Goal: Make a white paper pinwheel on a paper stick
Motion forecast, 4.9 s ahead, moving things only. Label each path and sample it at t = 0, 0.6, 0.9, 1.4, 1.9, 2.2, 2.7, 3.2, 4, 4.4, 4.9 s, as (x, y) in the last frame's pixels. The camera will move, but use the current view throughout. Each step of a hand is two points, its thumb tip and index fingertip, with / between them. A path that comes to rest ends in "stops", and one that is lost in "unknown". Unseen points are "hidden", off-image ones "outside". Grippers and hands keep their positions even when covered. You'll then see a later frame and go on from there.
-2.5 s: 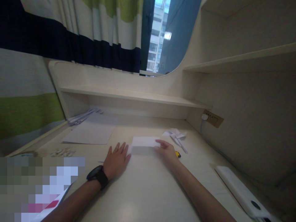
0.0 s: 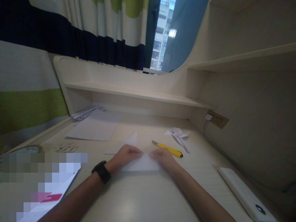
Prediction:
right hand: (149, 156)/(150, 159) (149, 156)/(148, 154) (149, 159)/(148, 157) (152, 156)/(148, 153) (150, 155)/(148, 155) (149, 156)/(147, 154) (150, 156)/(148, 154) (151, 153)/(149, 152) (151, 157)/(149, 154) (150, 154)/(147, 155) (149, 159)/(147, 158)

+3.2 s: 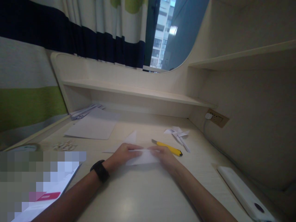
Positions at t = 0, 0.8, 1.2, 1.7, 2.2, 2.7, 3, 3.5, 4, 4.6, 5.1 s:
white paper strip: (143, 157) (144, 159) (145, 158) (145, 159) (144, 157) (142, 157) (143, 158) (144, 157) (143, 156) (138, 157) (145, 150)
left hand: (142, 153)/(144, 151) (142, 153)/(145, 153) (142, 155)/(144, 153) (143, 158)/(144, 159) (142, 157)/(144, 156) (142, 159)/(143, 159) (142, 160)/(141, 162) (143, 160)/(143, 159) (139, 158)/(142, 158) (129, 158)/(128, 157) (39, 154)/(31, 155)
right hand: (150, 152)/(148, 150) (150, 156)/(148, 152) (149, 153)/(146, 154) (148, 158)/(146, 157) (149, 156)/(146, 156) (147, 160)/(146, 158) (149, 162)/(144, 159) (147, 159)/(143, 158) (147, 158)/(141, 158) (145, 159)/(139, 159) (154, 151)/(149, 150)

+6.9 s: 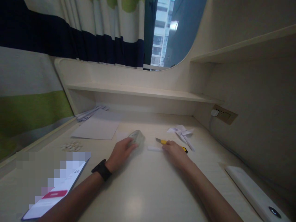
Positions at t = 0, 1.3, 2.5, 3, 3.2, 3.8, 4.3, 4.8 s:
roll of clear tape: (136, 139) (136, 135) (140, 136) (143, 134) (141, 136) stops
left hand: (137, 144)/(136, 144) (139, 136)/(141, 138) (141, 139)/(142, 137) (143, 143)/(146, 141) (142, 140)/(143, 142) (141, 137)/(141, 142) stops
right hand: (166, 150)/(163, 152) (142, 137)/(142, 139) (144, 140)/(144, 139) (150, 133)/(151, 136) (147, 135)/(147, 138) stops

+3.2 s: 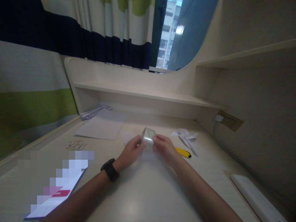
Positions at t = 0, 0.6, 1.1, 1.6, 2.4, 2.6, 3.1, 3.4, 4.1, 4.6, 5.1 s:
left hand: (147, 142)/(148, 144) (146, 139)/(145, 144) (146, 141)/(148, 142) (145, 140)/(147, 143) (145, 141)/(148, 140) (146, 142)/(148, 140) (145, 141)/(148, 141) (145, 142)/(148, 140) (150, 148)/(151, 145) (146, 140)/(144, 146) (144, 141)/(144, 145)
right hand: (153, 138)/(152, 141) (152, 137)/(151, 141) (154, 136)/(153, 141) (152, 137)/(151, 142) (150, 143)/(147, 138) (150, 141)/(147, 136) (150, 141)/(146, 137) (149, 141)/(147, 137) (150, 149)/(149, 143) (150, 136)/(153, 137) (149, 139)/(147, 145)

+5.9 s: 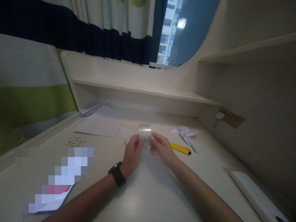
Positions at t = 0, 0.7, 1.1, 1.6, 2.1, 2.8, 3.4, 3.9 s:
right hand: (150, 136)/(147, 141) (151, 136)/(146, 139) (152, 134)/(149, 141) (153, 134)/(148, 138) (153, 136)/(151, 134) (155, 137)/(154, 139) (154, 137)/(154, 139) (154, 141)/(155, 142)

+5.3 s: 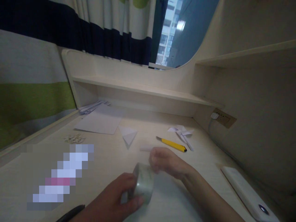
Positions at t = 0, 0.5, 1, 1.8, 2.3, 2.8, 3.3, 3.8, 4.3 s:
roll of clear tape: (142, 184) (138, 184) (140, 184) (142, 179) (142, 170) (146, 169) (146, 170) (154, 170) (153, 171)
left hand: (141, 199)/(140, 194) (144, 184)/(149, 162) (145, 204)/(147, 165) (142, 157)/(144, 160) (140, 152)/(142, 156) (143, 151)/(144, 154) (143, 151)/(145, 155) (147, 162)/(150, 159) (146, 167)/(152, 156)
right hand: (153, 161)/(154, 162) (145, 157)/(149, 157) (146, 157)/(149, 155) (152, 152)/(153, 150) (141, 180)/(146, 153) (145, 168)/(151, 152) (151, 170)/(154, 155) (159, 175)/(158, 165) (167, 171)/(161, 163)

